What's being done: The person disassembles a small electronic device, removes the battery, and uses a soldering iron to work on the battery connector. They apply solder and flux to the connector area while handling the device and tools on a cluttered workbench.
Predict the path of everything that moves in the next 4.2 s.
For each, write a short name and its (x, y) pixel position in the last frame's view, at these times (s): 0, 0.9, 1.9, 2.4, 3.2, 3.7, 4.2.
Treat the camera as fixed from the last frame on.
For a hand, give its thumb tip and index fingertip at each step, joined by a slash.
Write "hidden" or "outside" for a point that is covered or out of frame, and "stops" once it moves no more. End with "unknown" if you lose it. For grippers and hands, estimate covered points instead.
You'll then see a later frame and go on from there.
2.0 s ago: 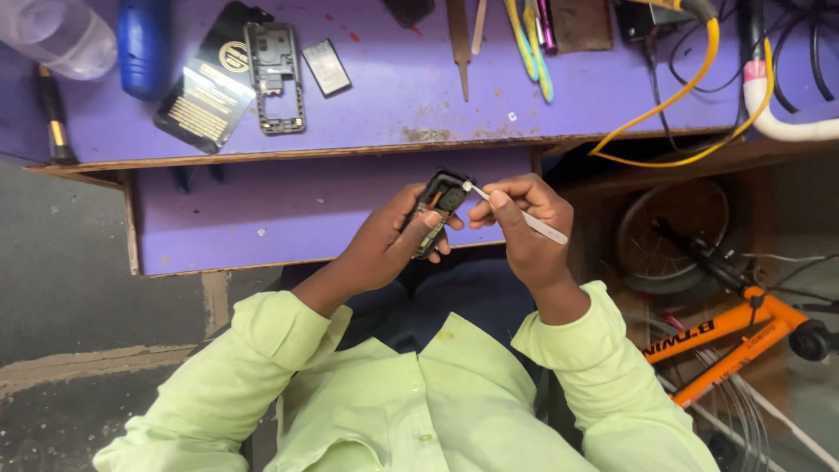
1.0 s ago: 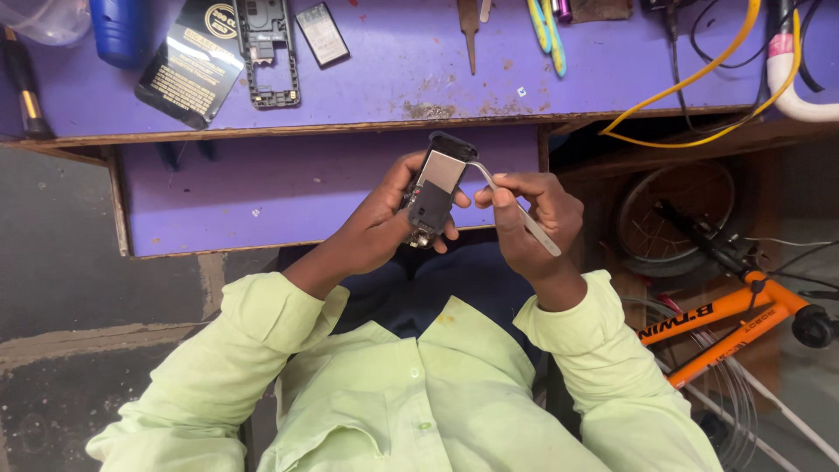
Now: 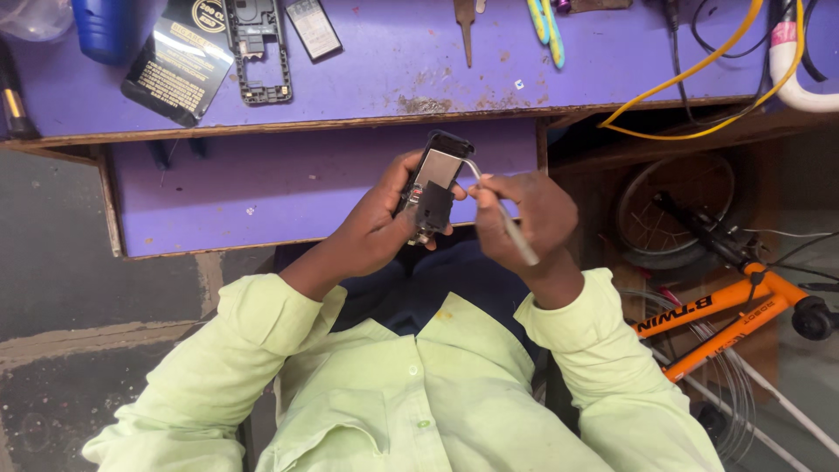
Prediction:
black phone front housing with keypad: (434, 185) (431, 187) (419, 146) (440, 141) (449, 122) (303, 66) (324, 13)
phone circuit board with LCD screen: (433, 193) (425, 197) (432, 178) (457, 174) (455, 167) (475, 159) (484, 154)
curved metal tweezers: (503, 212) (526, 190) (481, 185) (496, 190) (501, 193) (515, 184) (527, 180)
left hand: (423, 206)/(441, 157) (392, 176)/(441, 159) (421, 186)/(428, 128) (435, 198)/(437, 145) (440, 188)/(431, 127) (233, 40)/(273, 32) (222, 3)/outside
right hand: (479, 189)/(487, 179) (511, 170)/(497, 170) (424, 223)/(460, 163) (453, 201)/(472, 174) (469, 178)/(453, 162) (490, 173)/(475, 151) (498, 169)/(483, 149)

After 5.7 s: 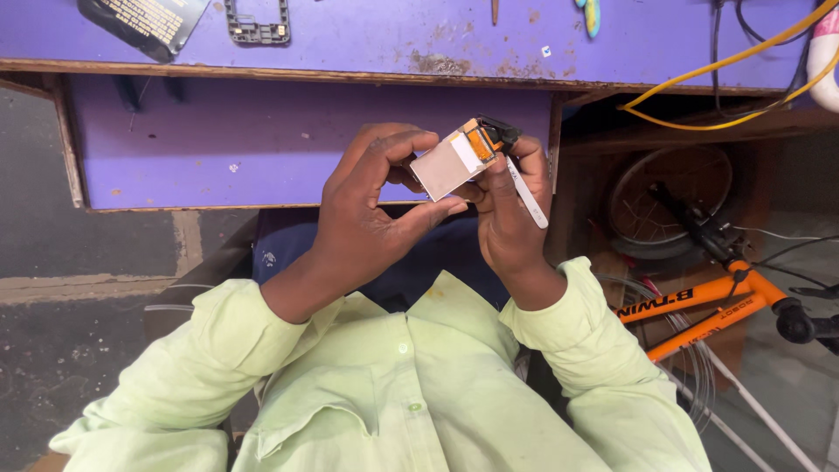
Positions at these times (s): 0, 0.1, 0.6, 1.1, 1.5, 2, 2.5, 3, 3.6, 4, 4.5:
phone circuit board with LCD screen: (461, 155) (462, 155) (460, 153) (455, 121) (422, 8) outside outside outside outside (408, 6) (406, 8)
curved metal tweezers: (522, 187) (522, 188) (519, 190) (567, 111) outside stops
left hand: (457, 204)/(430, 135) (458, 204)/(431, 135) (444, 186)/(419, 127) (443, 159)/(415, 94) (415, 48)/outside (440, 92)/outside (502, 212)/(481, 129) (523, 196)/(503, 141) (496, 199)/(481, 174) (378, 62)/(358, 13) (393, 61)/(369, 14)
right hand: (503, 161)/(490, 136) (503, 162)/(493, 142) (494, 169)/(492, 147) (555, 91)/(570, 85) (516, 46)/outside (724, 288)/(712, 252) (697, 286)/(664, 262) (698, 272)/(654, 259) (611, 170)/(601, 170) (583, 72)/(615, 53) outside

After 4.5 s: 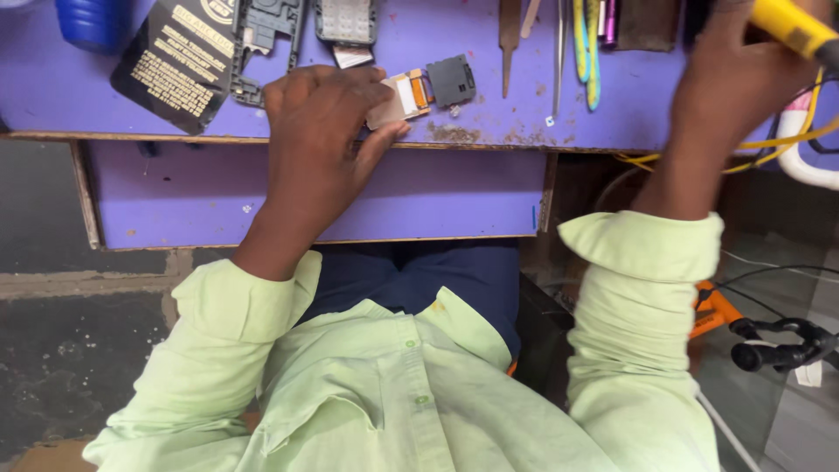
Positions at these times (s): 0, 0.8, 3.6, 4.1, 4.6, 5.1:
phone circuit board with LCD screen: (421, 93) (419, 84) (413, 69) stops
yellow soldering iron: (791, 25) (664, 208) (590, 273) (569, 278) (588, 241) (504, 301)
gold ball-shaped soldering tip cleaner: hidden hidden (385, 68) (370, 218) (363, 203) (366, 207)
left hand: (404, 131)/(385, 93) (396, 125)/(382, 96) (373, 206)/(366, 105) (366, 252)/(364, 186) (375, 242)/(352, 169) (371, 243)/(368, 175)
right hand: outside/(766, 4) (720, 222)/(681, 206) (558, 244)/(577, 224) (550, 261)/(566, 233) (622, 229)/(599, 250) (492, 286)/(493, 264)

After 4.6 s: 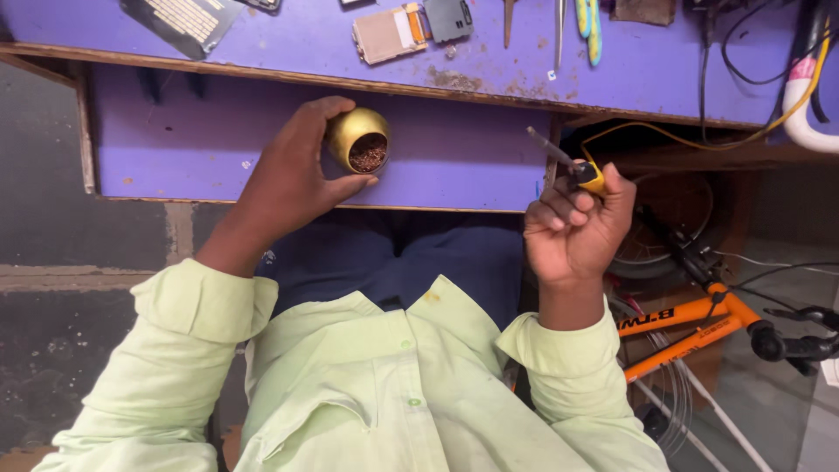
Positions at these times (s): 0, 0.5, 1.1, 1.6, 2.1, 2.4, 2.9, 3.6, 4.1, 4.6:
yellow soldering iron: (583, 173) (503, 227) (438, 230) (452, 212) (464, 238) (468, 231) (445, 211) (454, 222) (435, 205) (485, 217)
gold ball-shaped soldering tip cleaner: (358, 140) (361, 145) (360, 143) (366, 145) (371, 136) stops
left hand: (371, 184)/(347, 103) (366, 187)/(362, 108) (367, 180)/(369, 113) (367, 178)/(368, 113) (371, 174)/(372, 103) stops
right hand: (617, 164)/(594, 183) (488, 219)/(489, 199) (418, 219)/(423, 200) (433, 206)/(437, 191) (431, 218)/(425, 195) (436, 214)/(434, 194) (432, 210)/(436, 189) (429, 204)/(427, 182) (418, 199)/(417, 176) (460, 198)/(460, 186)

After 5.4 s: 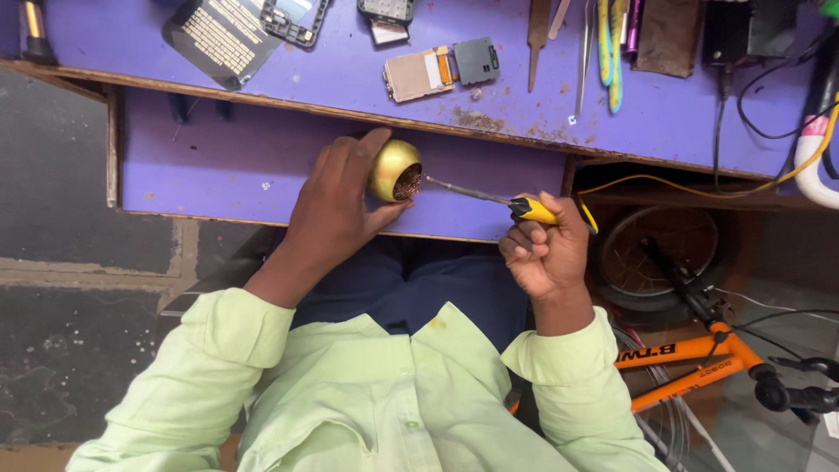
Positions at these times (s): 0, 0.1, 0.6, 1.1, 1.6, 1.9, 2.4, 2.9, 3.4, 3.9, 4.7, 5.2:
yellow soldering iron: (528, 208) (530, 213) (522, 254) (495, 270) (575, 270) (613, 231) (616, 221) (620, 211) (615, 199) (607, 207) (616, 204) (590, 245)
gold ball-shaped soldering tip cleaner: (396, 172) (394, 170) (395, 172) (400, 178) (403, 187) (411, 199) outside hidden hidden hidden hidden hidden
left hand: (403, 210)/(384, 131) (404, 210)/(381, 136) (391, 208)/(389, 140) (397, 212)/(393, 145) (397, 228)/(399, 152) (416, 243)/(403, 141) outside outside (444, 117)/(438, 38) (429, 114)/(418, 45) (411, 99)/(407, 44) (410, 103)/(411, 49)
right hand: (549, 195)/(530, 206) (551, 203)/(528, 207) (491, 238)/(499, 223) (460, 255)/(468, 240) (550, 257)/(552, 243) (655, 224)/(624, 224) (657, 215)/(624, 214) (670, 209)/(623, 198) (638, 204)/(613, 191) (642, 202)/(605, 199) (637, 217)/(626, 192) (577, 243)/(588, 218)

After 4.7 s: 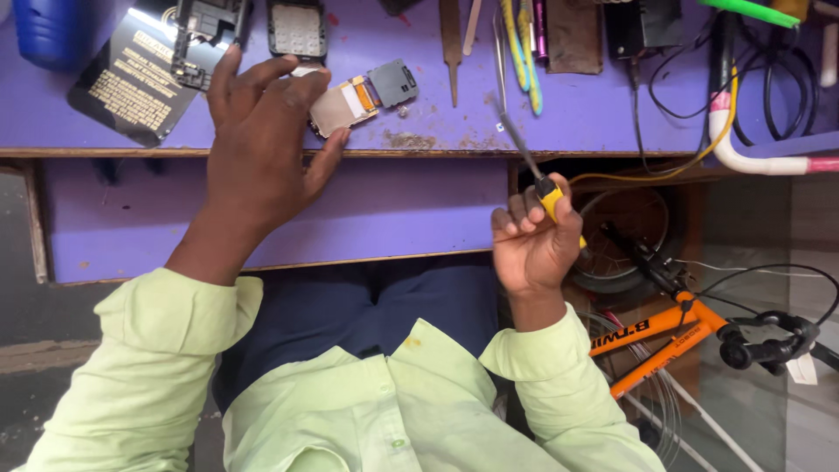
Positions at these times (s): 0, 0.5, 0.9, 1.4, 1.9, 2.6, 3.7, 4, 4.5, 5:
phone circuit board with LCD screen: (363, 97) (364, 101) (365, 101) (404, 86) (360, 56) (381, 109) (351, 122) (350, 110) (356, 104) (359, 101)
yellow soldering iron: (548, 195) (532, 238) (527, 237) (533, 242) (535, 236) (539, 240) (531, 239) (570, 223) (557, 218) (553, 215)
left hand: (335, 133)/(317, 86) (336, 137)/(321, 90) (340, 135)/(319, 84) (423, 112)/(406, 19) (390, 64)/outside (397, 134)/(427, 49) (355, 165)/(313, 86) (337, 145)/(302, 85) (340, 140)/(317, 81) (351, 137)/(317, 82)
right hand: (569, 204)/(555, 183) (518, 238)/(526, 213) (510, 236)/(521, 212) (518, 233)/(527, 210) (520, 231)/(526, 206) (522, 231)/(527, 207) (514, 231)/(518, 206) (563, 213)/(553, 185) (545, 215)/(551, 191) (546, 210)/(547, 192)

